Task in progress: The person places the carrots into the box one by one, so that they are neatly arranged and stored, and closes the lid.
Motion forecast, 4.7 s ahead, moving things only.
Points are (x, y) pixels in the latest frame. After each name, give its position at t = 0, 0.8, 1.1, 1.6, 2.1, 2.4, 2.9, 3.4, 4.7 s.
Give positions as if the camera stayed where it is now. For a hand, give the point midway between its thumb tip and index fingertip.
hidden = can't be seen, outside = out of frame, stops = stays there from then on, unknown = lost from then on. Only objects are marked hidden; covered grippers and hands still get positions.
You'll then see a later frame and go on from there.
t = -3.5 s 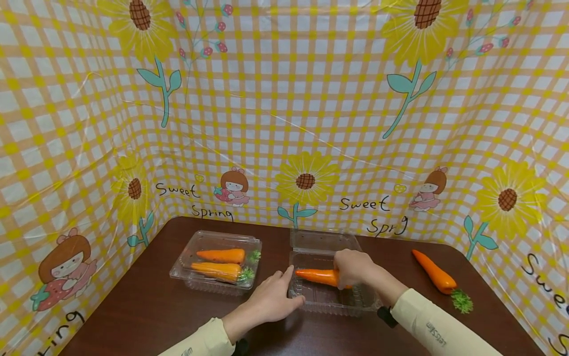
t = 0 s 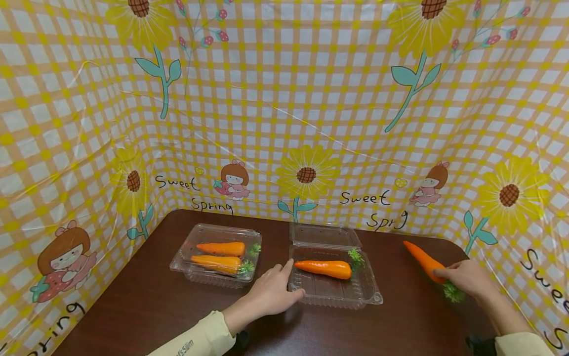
orange carrot with green top: (429, 265) (384, 252) (364, 258) (338, 274) (329, 282) stops
clear plastic box lid: (325, 235) (325, 235) (325, 235) (325, 235) (325, 235) (325, 235) (325, 235) (325, 235) (328, 221)
right hand: (448, 273) (407, 257) (387, 262) (364, 273) (357, 280) (365, 286) (360, 262) (377, 241) (376, 237)

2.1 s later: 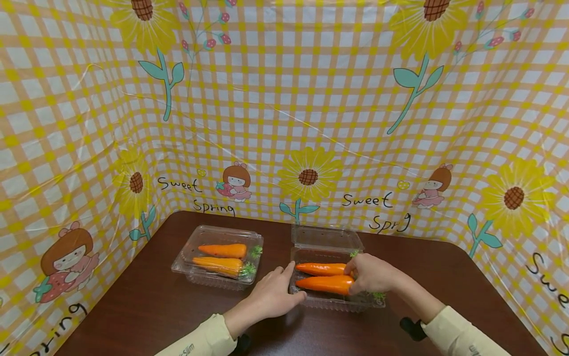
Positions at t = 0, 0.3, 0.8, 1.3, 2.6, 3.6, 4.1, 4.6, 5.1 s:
clear plastic box lid: (327, 238) (327, 238) (327, 238) (327, 238) (330, 223) (335, 236) (334, 260) (334, 271) (334, 274)
left hand: (316, 275) (316, 274) (318, 255) (313, 240) (314, 228) (310, 237) (308, 262) (306, 272) (308, 288)
right hand: (359, 282) (367, 289) (362, 264) (379, 243) (378, 239) (384, 248) (386, 264) (388, 273) (389, 293)

